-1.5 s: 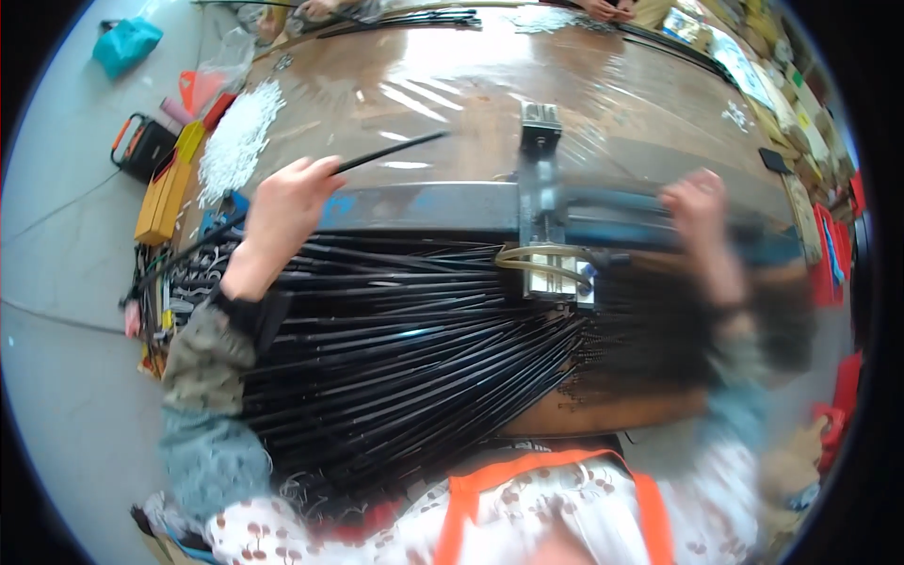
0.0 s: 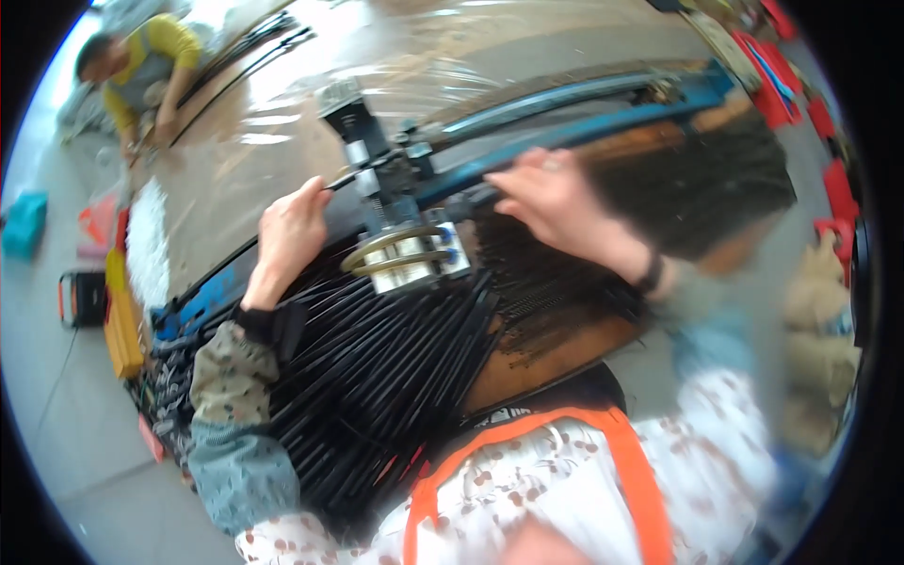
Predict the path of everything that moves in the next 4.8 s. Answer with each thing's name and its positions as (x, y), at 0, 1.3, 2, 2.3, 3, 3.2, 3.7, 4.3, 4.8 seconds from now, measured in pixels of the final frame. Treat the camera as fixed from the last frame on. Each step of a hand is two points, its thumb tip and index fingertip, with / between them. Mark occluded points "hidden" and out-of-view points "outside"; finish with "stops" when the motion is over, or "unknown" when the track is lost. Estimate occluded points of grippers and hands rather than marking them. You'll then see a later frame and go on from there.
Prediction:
black umbrella shaft: (275, 226) (238, 195) stops
black umbrella shaft: hidden hidden (331, 337) (344, 326) (387, 304) (394, 283) (474, 114) (399, 163) (133, 238)
long thin coil spring: hidden hidden hidden hidden (646, 235) (657, 200) (704, 165) (674, 170) (441, 69)
left hand: (325, 192)/(319, 195) (345, 303)/(325, 297) (414, 322)/(394, 324) (422, 309)/(403, 309) (466, 295)/(458, 289) (462, 265)/(466, 249) (490, 131)/(535, 96) (437, 170)/(472, 142) (145, 221)/(139, 200)
right hand: (506, 204)/(498, 184) (505, 216)/(519, 204) (510, 241)/(521, 219) (518, 230)/(546, 225) (546, 269)/(542, 249) (541, 253)/(538, 220) (641, 142)/(662, 103) (574, 180)/(583, 146) (564, 138)/(561, 127)

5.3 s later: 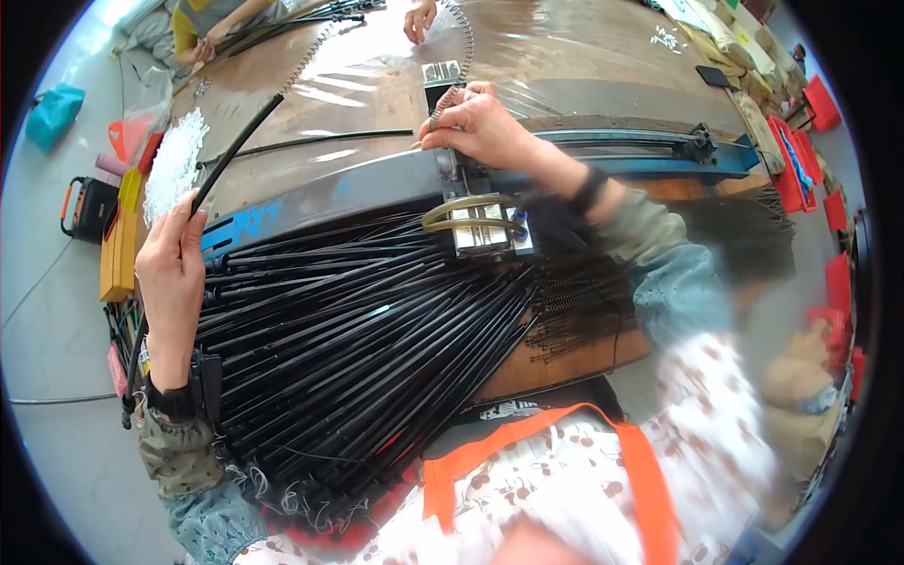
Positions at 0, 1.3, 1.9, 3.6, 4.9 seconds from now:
black umbrella shaft: (181, 226) (319, 180) (340, 177) hidden hidden
left hand: (196, 215)/(192, 191) (417, 159)/(397, 165) (408, 161)/(394, 164) (474, 327)/(472, 316) (539, 189)/(578, 171)
right hand: (425, 146)/(422, 136) (667, 143)/(666, 133) (567, 209)/(561, 197) (559, 254)/(544, 247) (664, 221)/(675, 191)

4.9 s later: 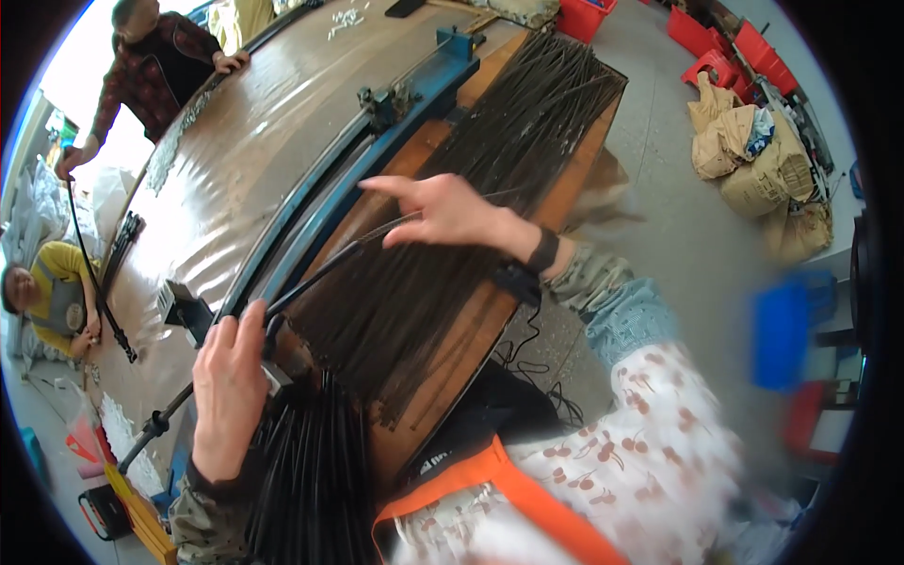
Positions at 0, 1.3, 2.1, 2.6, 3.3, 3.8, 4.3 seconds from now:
black umbrella shaft: (226, 350) (257, 287) (216, 341) (233, 379) (291, 402) (276, 425) (276, 425)
long thin coil spring: (452, 206) (502, 133) (443, 145) (433, 174) (398, 294) (377, 369) (379, 358)
left hand: (247, 346)/(253, 306) (300, 256)/(312, 224) (239, 316)/(246, 291) (258, 367)/(262, 336) (321, 390)/(321, 366) (353, 463)/(345, 464) (346, 465)/(330, 449)
right hand: (387, 228)/(373, 190) (483, 116)/(485, 109) (403, 185)/(404, 181) (380, 239)/(377, 219) (525, 362)/(508, 340) (404, 379)/(402, 365) (340, 397)/(321, 394)

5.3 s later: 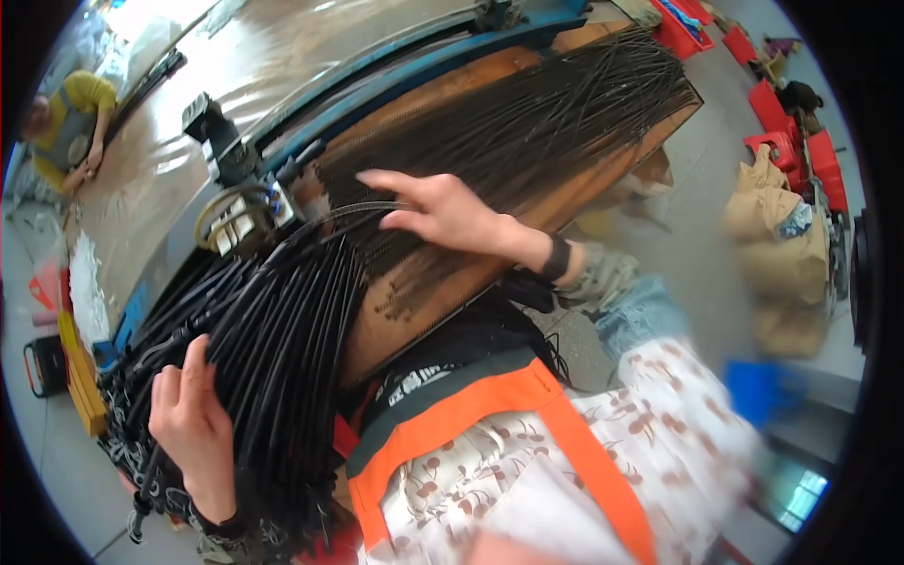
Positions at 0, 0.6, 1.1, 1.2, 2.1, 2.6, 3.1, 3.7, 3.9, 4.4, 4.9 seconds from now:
black umbrella shaft: (212, 350) (195, 190) (199, 186) (202, 201) (48, 277) (88, 346) (99, 348) (145, 264) (147, 263) (155, 251) (173, 224)
long thin coil spring: (424, 209) (464, 76) (472, 80) (478, 108) (294, 31) (177, 67) hidden hidden hidden hidden hidden
left hand: (206, 371)/(204, 335) (229, 183)/(244, 145) (239, 175)/(258, 137) (238, 182)/(256, 143) (54, 259)/(48, 248) (86, 338)/(78, 326) (110, 309)/(104, 294) (206, 191)/(203, 199) (209, 187)/(209, 189) (202, 195)/(198, 204) (197, 198)/(197, 202)
right hand: (384, 233)/(364, 193) (426, 89)/(423, 60) (426, 100)/(421, 97) (429, 110)/(423, 114) (376, 86)/(371, 75) (192, 166)/(196, 163) (359, 64)/(352, 63) (456, 31)/(456, 26) (458, 29)/(459, 25) (382, 123)/(363, 106) (346, 161)/(328, 153)

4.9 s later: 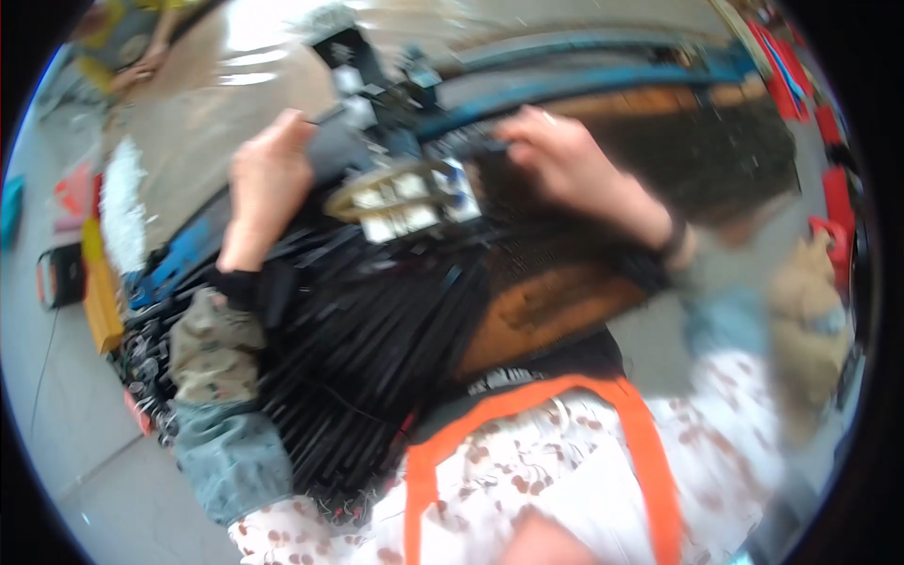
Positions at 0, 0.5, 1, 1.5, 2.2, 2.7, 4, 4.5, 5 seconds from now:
black umbrella shaft: (254, 158) hidden hidden hidden hidden (199, 34) stops
black umbrella shaft: hidden hidden hidden (420, 400) (418, 197) (426, 79) (76, 242) (121, 300) (172, 230)
long thin coil spring: hidden hidden hidden hidden (664, 186) (716, 122) outside outside hidden
left hand: (295, 130)/(293, 135) (205, 130)/(205, 103) (449, 334)/(438, 334) (479, 344)/(469, 321) (468, 192)/(505, 153) (479, 109)/(528, 77) (81, 243)/(67, 214) (130, 296)/(114, 266) (203, 200)/(208, 172)
right hand: (511, 144)/(494, 128) (605, 311)/(603, 304) (505, 259)/(490, 249) (525, 224)/(507, 216) (619, 176)/(636, 125) (645, 96)/(656, 67) (445, 70)/(435, 66) (308, 115)/(315, 107) (619, 24)/(615, 23)

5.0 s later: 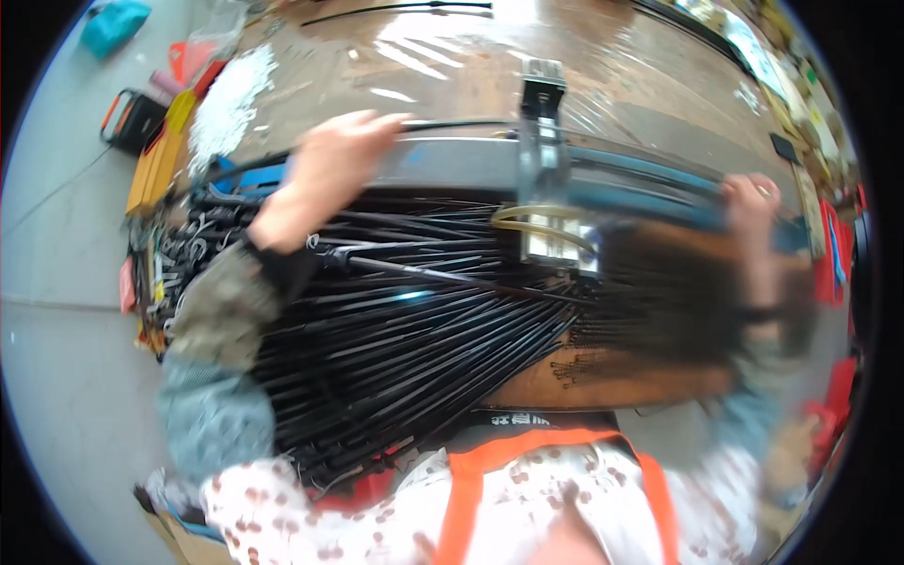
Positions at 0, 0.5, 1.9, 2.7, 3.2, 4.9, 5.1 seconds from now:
black umbrella shaft: (346, 137) (382, 142) (441, 117) hidden hidden (586, 65) (586, 65)
black umbrella shaft: hidden hidden hidden (451, 403) (447, 418) (594, 136) (597, 179)
long thin coil spring: hidden hidden hidden hidden hidden (739, 280) (753, 294)
left hand: (392, 135)/(411, 118) (503, 147)/(483, 146) (482, 119)/(479, 114) (508, 372)/(507, 366) (522, 379)/(522, 367) (616, 164)/(644, 154) (614, 196)/(645, 189)
right hand: (728, 189)/(726, 187) (736, 200)/(739, 197) (639, 261)/(648, 251) (603, 351)/(597, 346) (609, 296)/(599, 291) (719, 263)/(725, 244) (708, 257)/(710, 255)

